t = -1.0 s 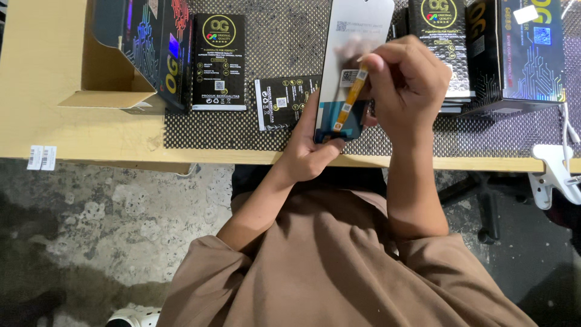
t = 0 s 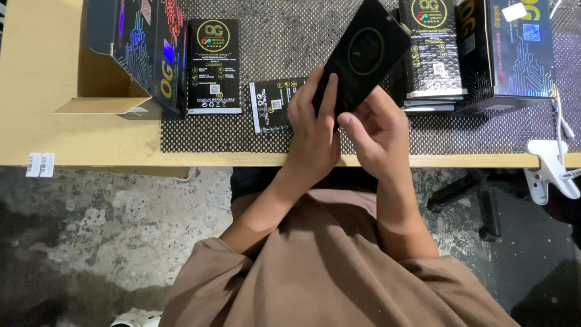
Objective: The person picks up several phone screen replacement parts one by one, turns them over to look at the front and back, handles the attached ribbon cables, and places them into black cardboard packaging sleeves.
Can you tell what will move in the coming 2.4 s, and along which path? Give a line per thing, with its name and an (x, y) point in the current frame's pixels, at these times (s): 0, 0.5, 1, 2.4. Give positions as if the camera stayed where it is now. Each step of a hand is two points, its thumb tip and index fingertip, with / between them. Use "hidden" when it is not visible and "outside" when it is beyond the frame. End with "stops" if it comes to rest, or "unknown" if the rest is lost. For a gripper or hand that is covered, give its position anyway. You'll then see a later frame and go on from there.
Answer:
black phone screen with ribbon cable: (360, 60) (371, 69) (368, 74) (315, 50)
clear protective film with OG logo: (360, 60) (371, 69) (368, 74) (296, 132)
left hand: (336, 114)/(334, 75) (346, 138)/(345, 124) (341, 141)/(349, 132) (325, 115)/(325, 114)
right hand: (347, 117)/(353, 87) (369, 91)/(365, 77) (430, 12)/(430, 17) (281, 191)/(284, 193)

